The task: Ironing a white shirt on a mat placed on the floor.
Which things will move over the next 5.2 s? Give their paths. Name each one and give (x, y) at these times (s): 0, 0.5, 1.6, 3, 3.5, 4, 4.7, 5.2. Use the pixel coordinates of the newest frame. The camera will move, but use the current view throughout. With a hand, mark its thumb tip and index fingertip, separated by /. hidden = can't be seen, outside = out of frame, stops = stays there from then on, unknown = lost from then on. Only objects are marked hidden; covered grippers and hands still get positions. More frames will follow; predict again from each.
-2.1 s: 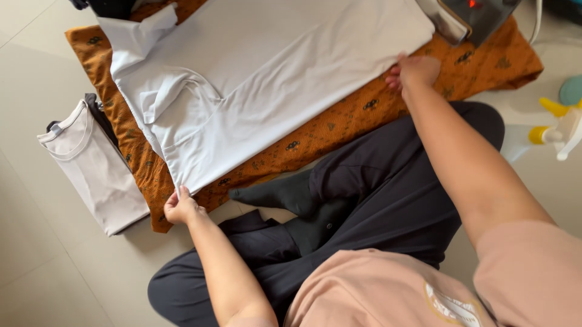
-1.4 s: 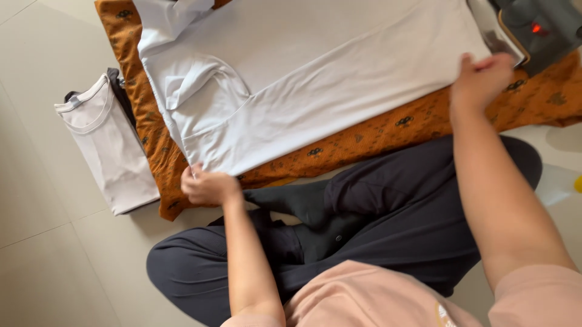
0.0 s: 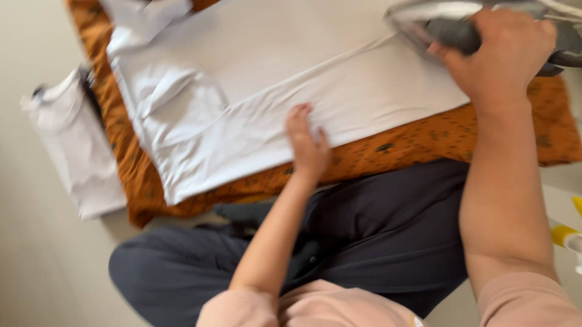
white shirt: (277, 77) (307, 50) (272, 71) (260, 75) (265, 74) (262, 81) (258, 87) (254, 86)
gray electric iron: (473, 35) (234, 118) (158, 169) (164, 181) (160, 177) (176, 160) (162, 179) (169, 177)
left hand: (319, 129)/(310, 106) (198, 201)/(195, 193) (180, 199)/(175, 200) (191, 206)/(177, 208) (187, 205)/(189, 202) (184, 206)/(187, 203) (180, 207)/(185, 205) (176, 204)/(182, 203)
right hand: (447, 51)/(474, 36) (233, 129)/(244, 108) (181, 169)/(187, 153) (192, 180)/(196, 168) (185, 176)/(191, 161) (201, 154)/(212, 141) (187, 182)/(196, 169) (196, 188)/(204, 172)

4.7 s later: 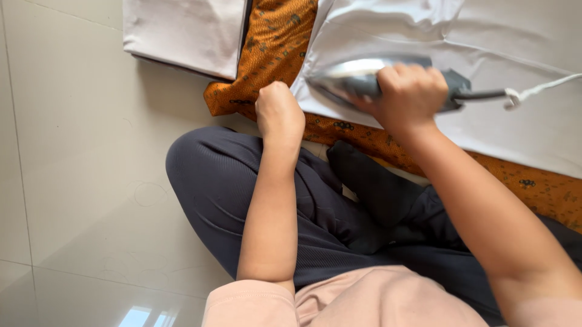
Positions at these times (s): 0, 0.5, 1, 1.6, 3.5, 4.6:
gray electric iron: (389, 84) (397, 89) (391, 82) (454, 116) outside hidden
left hand: (281, 99)/(286, 100) (284, 93)/(289, 96) (297, 82)/(298, 74) (349, 102)/(360, 97) (477, 164)/(498, 150) (452, 153)/(476, 142)
right hand: (347, 89)/(384, 88) (350, 104)/(386, 98) (346, 101)/(380, 88) (397, 131)/(428, 129) (547, 190)/(569, 191) unknown

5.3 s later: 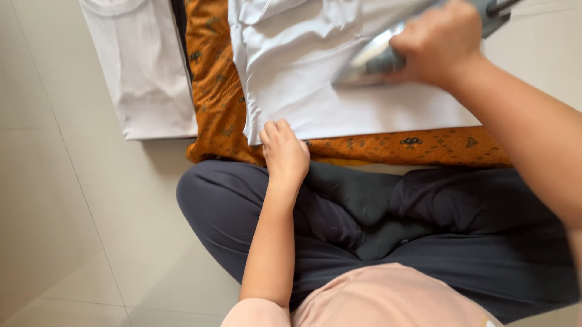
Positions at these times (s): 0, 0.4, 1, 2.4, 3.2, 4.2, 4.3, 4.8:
white shirt: (409, 95) (409, 95) (409, 95) (409, 95) (358, 33) outside outside (368, 22)
gray electric iron: (418, 41) (308, 59) (529, 72) outside hidden hidden hidden hidden
left hand: (293, 141)/(285, 130) (288, 138)/(279, 131) (393, 102)/(390, 99) (419, 75)/(426, 52) (226, 61)/(254, 48) (245, 74)/(231, 80) (244, 83)/(229, 87) (251, 106)/(228, 92)
right hand: (377, 78)/(410, 57) (294, 80)/(311, 66) (446, 89)/(491, 81) unknown

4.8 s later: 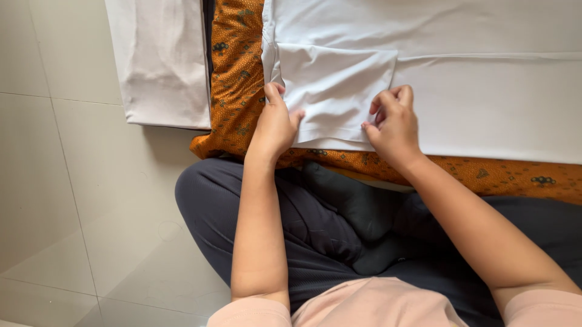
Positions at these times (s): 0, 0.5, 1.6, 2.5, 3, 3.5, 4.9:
white shirt: (455, 59) (459, 60) (455, 57) (453, 54) (485, 45) (485, 45) (516, 119)
left hand: (302, 113)/(280, 94) (323, 94)/(329, 70) (291, 43)/(285, 39) (301, 82)/(310, 59) (346, 71)/(330, 37) outside (335, 97)/(345, 84)
right hand: (365, 125)/(376, 115) (354, 99)/(345, 90) (385, 55)/(380, 46) (362, 164)/(363, 167) (356, 92)/(367, 52) outside outside

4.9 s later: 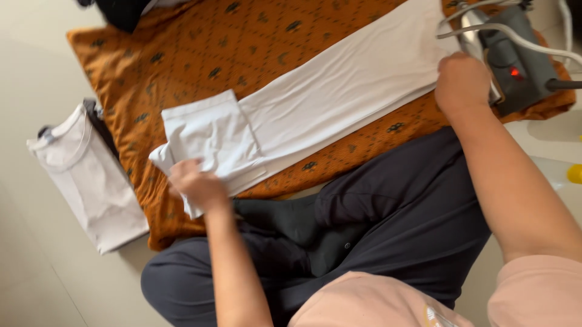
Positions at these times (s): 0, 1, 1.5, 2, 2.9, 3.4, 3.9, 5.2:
white shirt: (314, 109) (320, 96) (320, 96) (320, 96) (320, 96) (320, 96) (320, 96) (178, 144)
gray electric iron: (505, 59) (426, 63) (446, 87) (416, 53) (438, 93) (447, 66) (405, 38) (214, 125)
left hand: (206, 173)/(207, 161) (302, 94)/(280, 71) (304, 123)/(292, 99) (257, 124)/(236, 112) (318, 126)/(319, 104) (318, 113)/(297, 89) (232, 126)/(230, 114) (155, 213)/(155, 216)
right hand: (453, 76)/(451, 73) (393, 62)/(420, 44) (414, 113)/(429, 92) (388, 97)/(402, 78) (400, 113)/(425, 102) (413, 82)/(432, 67) (376, 64)/(395, 38) (198, 155)/(208, 136)

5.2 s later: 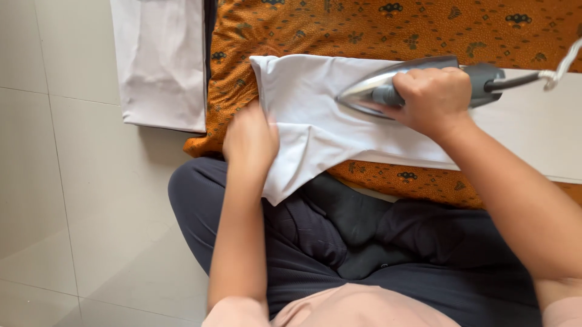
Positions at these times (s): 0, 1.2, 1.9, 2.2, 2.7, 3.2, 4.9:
white shirt: (482, 123) (444, 118) (441, 116) (448, 121) (446, 123) (477, 116) (425, 151)
gray electric iron: (420, 89) (338, 60) (329, 77) (346, 110) (344, 112) (358, 60) (472, 107)
left hand: (270, 121)/(262, 121) (279, 93)/(262, 93) (267, 135)/(268, 139) (267, 136)/(268, 139) (261, 123)/(258, 128) (276, 119)/(271, 111) (309, 109)/(300, 74)
right hand: (372, 104)/(409, 97) (299, 63)/(323, 44) (300, 79)/(324, 64) (316, 131)/(336, 116) (316, 137)/(334, 124) (329, 58)/(346, 45) (435, 108)/(464, 102)

